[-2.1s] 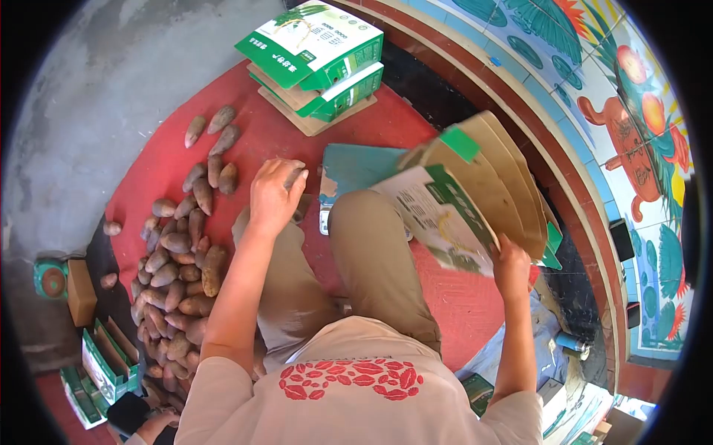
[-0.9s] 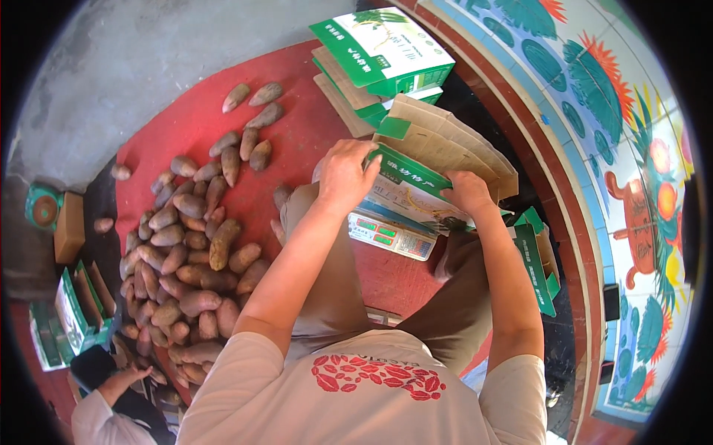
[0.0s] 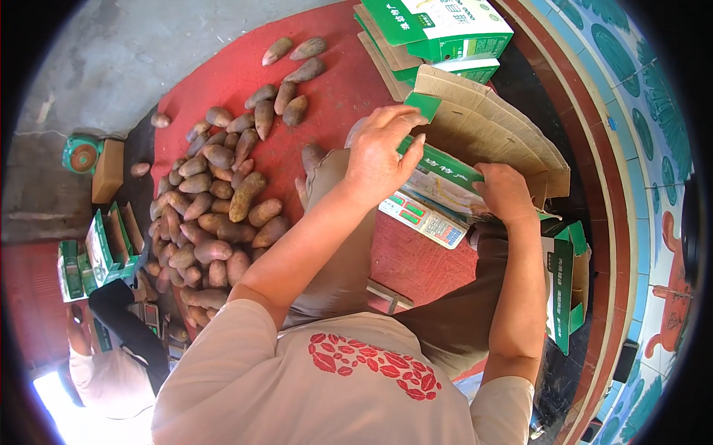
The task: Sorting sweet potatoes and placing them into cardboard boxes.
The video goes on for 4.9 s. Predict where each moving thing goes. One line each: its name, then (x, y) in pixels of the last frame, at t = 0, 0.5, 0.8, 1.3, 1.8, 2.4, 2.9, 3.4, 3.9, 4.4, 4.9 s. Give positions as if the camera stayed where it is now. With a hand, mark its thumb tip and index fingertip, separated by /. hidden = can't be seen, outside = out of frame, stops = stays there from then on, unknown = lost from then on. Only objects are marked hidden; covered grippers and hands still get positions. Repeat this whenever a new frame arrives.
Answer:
open green and white cardboard box: (479, 154) (470, 153) (464, 153) (460, 149) (461, 146) (470, 149) (479, 158) (482, 157) (483, 155) (479, 165) (485, 162)
tan-brown sweet potato: hidden (305, 247) (305, 247) (314, 244) (302, 251) (293, 261) (285, 122) (461, 132) (460, 148) (455, 153) hidden
left hand: (419, 139)/(422, 122) (278, 189)/(273, 182) (293, 252)/(288, 240) (320, 259)/(324, 238) (330, 260)/(333, 254) (304, 257)/(294, 240) (281, 130)/(258, 115) (444, 127)/(431, 94) (449, 156)/(448, 135) (455, 155)/(450, 147) (480, 152)/(466, 139)
right hand: (478, 187)/(481, 177) (472, 192)/(480, 172) (472, 195)/(481, 173) (475, 200)/(482, 176) (473, 200)/(477, 176) (472, 196)/(478, 178) (466, 190)/(473, 181) (466, 179)/(459, 178) (462, 179)/(459, 178) (461, 176)/(461, 177) (468, 174)/(475, 174)

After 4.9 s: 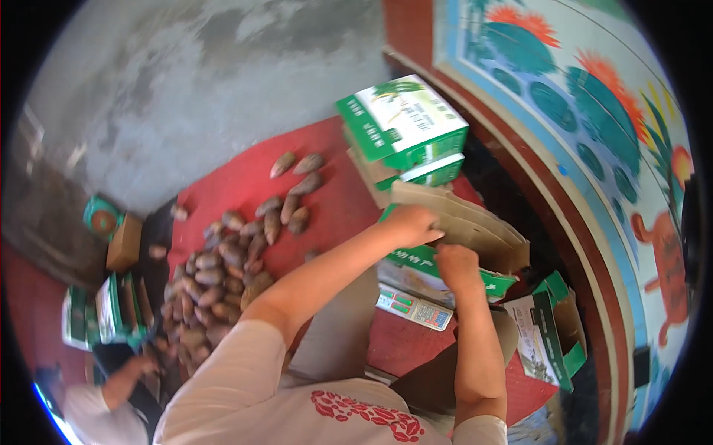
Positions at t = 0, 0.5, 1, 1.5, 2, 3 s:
open green and white cardboard box: (451, 245) (458, 242) (505, 247) (440, 241) (435, 242) (421, 241)
left hand: (442, 237)/(430, 229) (488, 185)/(487, 175) (475, 159)/(472, 138) (343, 194)/(341, 196) (323, 296)/(318, 296) (330, 307)/(305, 303)
right hand: (438, 258)/(445, 256) (449, 253)/(456, 250) (444, 253)/(452, 249) (450, 266)/(456, 258) (452, 260)/(458, 260) (451, 274)/(441, 267)

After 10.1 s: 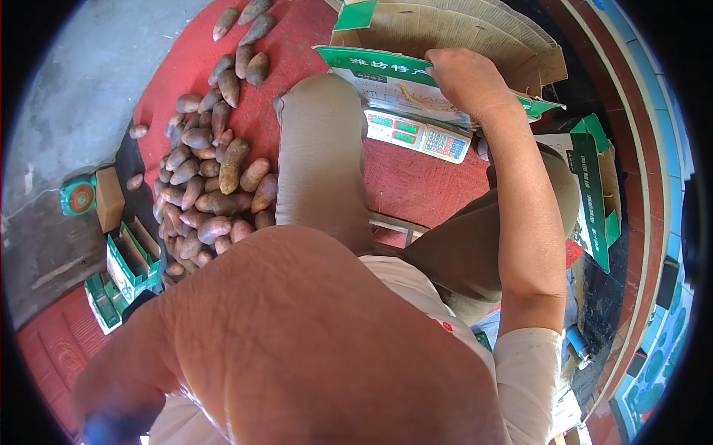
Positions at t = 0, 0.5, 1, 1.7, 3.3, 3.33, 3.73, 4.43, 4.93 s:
open green and white cardboard box: (440, 61) (437, 61) (443, 59) (434, 46) (427, 45) (429, 45) (432, 44) (430, 50) (421, 44)
purple-pink sweet potato: (214, 229) (214, 229) (214, 229) (214, 229) (199, 218) (198, 218) (212, 225) (241, 186) (239, 185)
right hand: (437, 70)/(437, 62) (437, 70)/(437, 61) (447, 73)/(440, 72) (447, 82)/(453, 80) (444, 79)/(452, 76) (445, 79)/(453, 76) (433, 80)/(442, 75) (440, 83)/(448, 77) (446, 87)/(448, 79)

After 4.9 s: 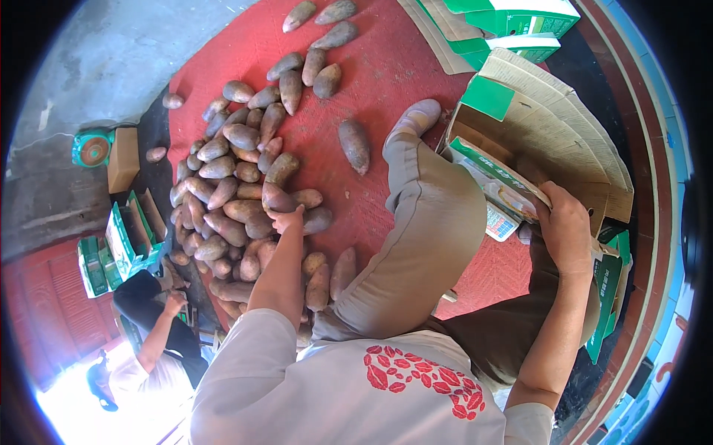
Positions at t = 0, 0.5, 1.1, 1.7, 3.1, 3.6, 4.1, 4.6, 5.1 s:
open green and white cardboard box: (535, 150) (539, 150) (549, 154) (555, 162) (538, 145) (532, 147) (534, 148) (536, 147) (543, 149)
purple-pink sweet potato: (278, 199) (282, 197) (343, 110) (522, 156) (494, 152) stops
dark brown sweet potato: (315, 220) (315, 220) (315, 220) (315, 220) (315, 220) (315, 220) (315, 220) (341, 223) (346, 205)
left hand: (306, 207)/(267, 210) (304, 205)/(272, 208) (353, 147)/(332, 89) (522, 177)/(541, 127) (311, 241)/(299, 214) (317, 242)/(306, 217) (323, 240)/(327, 225) (341, 246)/(341, 218) (351, 217)/(330, 189)
right hand: (541, 203)/(545, 196) (544, 204)/(547, 197) (538, 217)/(545, 208) (546, 204)/(541, 202) (556, 208)/(555, 202) (557, 204)/(558, 197) (558, 205)/(558, 196) (557, 203)/(559, 194) (551, 203)/(551, 200)

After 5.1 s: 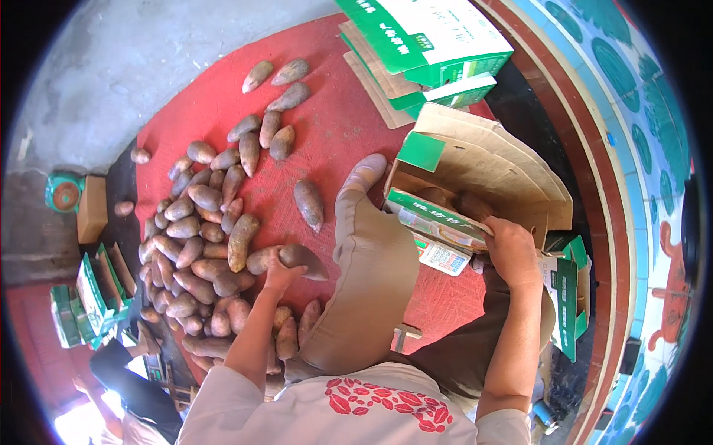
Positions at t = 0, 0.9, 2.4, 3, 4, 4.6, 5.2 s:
open green and white cardboard box: (477, 187) (490, 194) (466, 193) (472, 187) (493, 194) (491, 195) (486, 194)
dark brown sweet potato: (303, 261) (486, 188) hidden hidden (434, 191) stops
long reddish-brown sweet potato: hidden hidden (264, 341) (241, 315) (448, 179) (493, 202) hidden
left hand: (310, 272)/(289, 248) (469, 206)/(465, 145) (284, 357)/(254, 328) (273, 332)/(257, 322) (422, 187)/(404, 137) (420, 181)/(425, 153) (261, 296)/(256, 283)

